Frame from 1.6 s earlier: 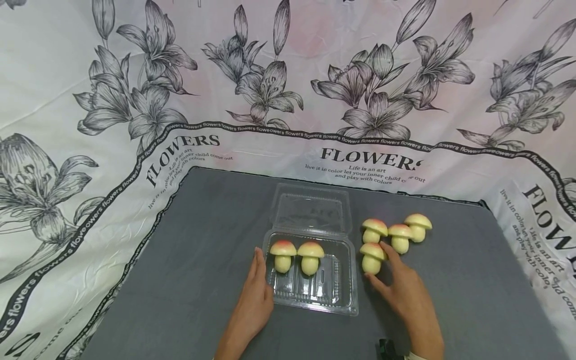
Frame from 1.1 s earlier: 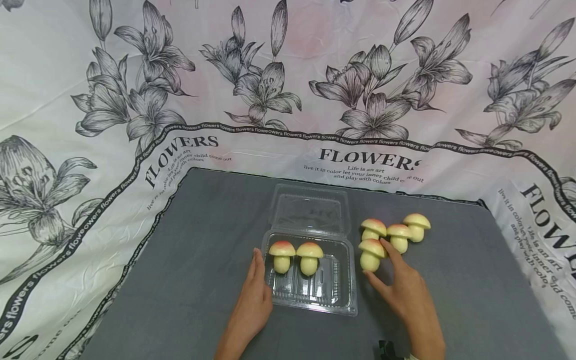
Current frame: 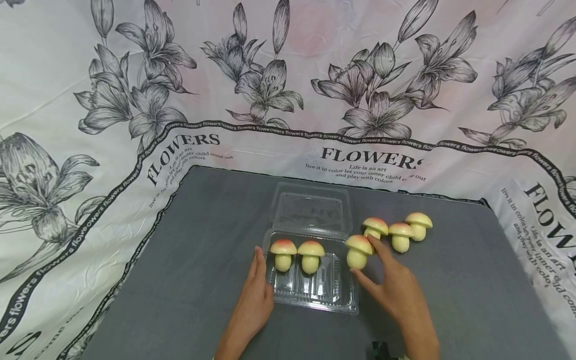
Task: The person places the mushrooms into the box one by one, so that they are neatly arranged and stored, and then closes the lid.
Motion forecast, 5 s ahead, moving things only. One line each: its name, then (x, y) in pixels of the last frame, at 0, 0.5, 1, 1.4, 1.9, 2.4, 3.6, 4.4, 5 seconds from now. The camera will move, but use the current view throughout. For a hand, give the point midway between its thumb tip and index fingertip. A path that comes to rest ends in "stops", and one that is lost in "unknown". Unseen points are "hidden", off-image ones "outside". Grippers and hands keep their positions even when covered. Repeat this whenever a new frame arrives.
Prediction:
yellow toy mushroom with red-tipped cap: (358, 251) (347, 254) (342, 255) (338, 255) (335, 256) (333, 256) stops
right hand: (365, 253) (353, 256) (349, 257) (345, 257) (341, 257) (338, 257) (335, 258) stops

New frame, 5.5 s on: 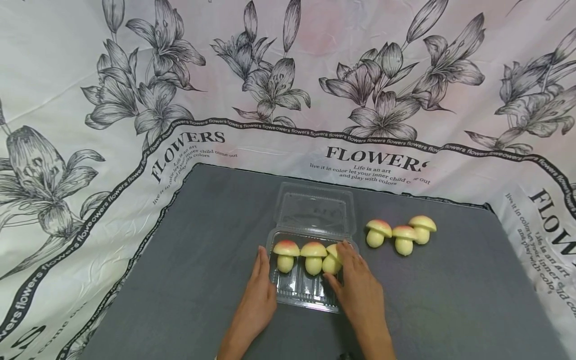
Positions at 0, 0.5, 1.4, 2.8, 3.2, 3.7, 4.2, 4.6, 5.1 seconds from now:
right hand: (336, 259) (335, 259) (335, 259) (370, 238) (379, 235) stops

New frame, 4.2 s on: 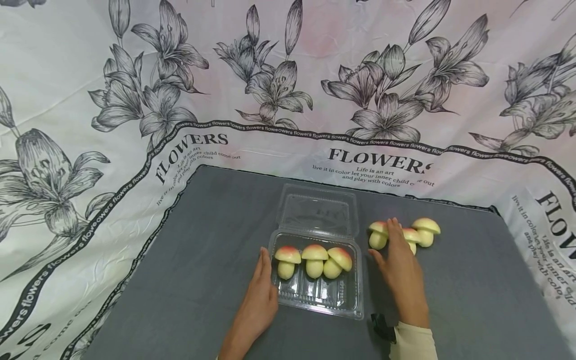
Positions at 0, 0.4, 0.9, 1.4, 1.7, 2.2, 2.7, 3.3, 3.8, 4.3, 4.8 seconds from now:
yellow toy mushroom with red-tipped cap: (380, 235) (380, 235) (380, 235) (378, 234) (378, 234) (379, 234) (380, 232) (381, 227) (370, 229) (349, 238) (333, 248)
right hand: (383, 235) (383, 234) (381, 234) (381, 233) (381, 233) (381, 233) (383, 231) (383, 227) (373, 229) (353, 238) (336, 249)

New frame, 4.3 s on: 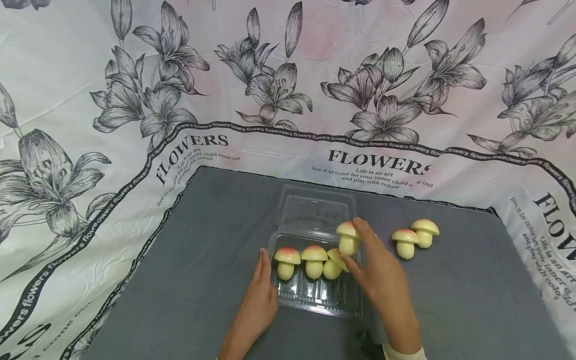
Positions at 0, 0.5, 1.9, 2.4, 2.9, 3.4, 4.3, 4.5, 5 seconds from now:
yellow toy mushroom with red-tipped cap: (348, 238) (332, 249) (301, 278) (299, 277) (300, 280) (294, 281) (291, 286) stops
right hand: (353, 238) (336, 250) (304, 279) (302, 279) (302, 281) (298, 283) stops

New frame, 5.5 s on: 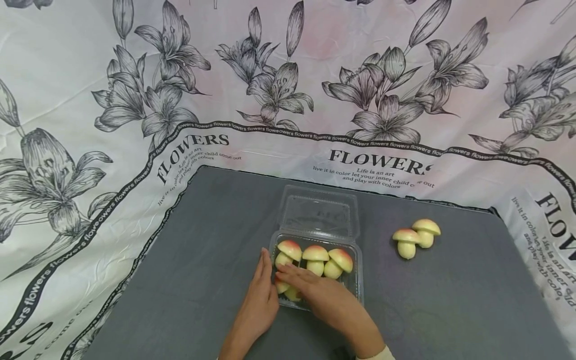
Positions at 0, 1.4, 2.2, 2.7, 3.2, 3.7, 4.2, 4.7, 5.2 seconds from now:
right hand: (297, 282) (306, 272) (346, 242) (364, 236) (381, 231) (396, 231) (404, 235) (407, 240) (407, 242)

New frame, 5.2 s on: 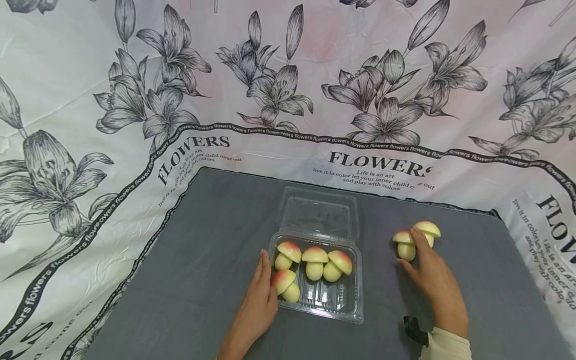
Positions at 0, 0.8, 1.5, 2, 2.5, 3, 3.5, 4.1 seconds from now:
yellow toy mushroom with red-tipped cap: (405, 244) (402, 241) (400, 242) (400, 242) (398, 239) (394, 234) (381, 233) (364, 237)
right hand: (407, 243) (405, 242) (402, 241) (402, 241) (400, 239) (396, 234) (382, 235) (366, 240)

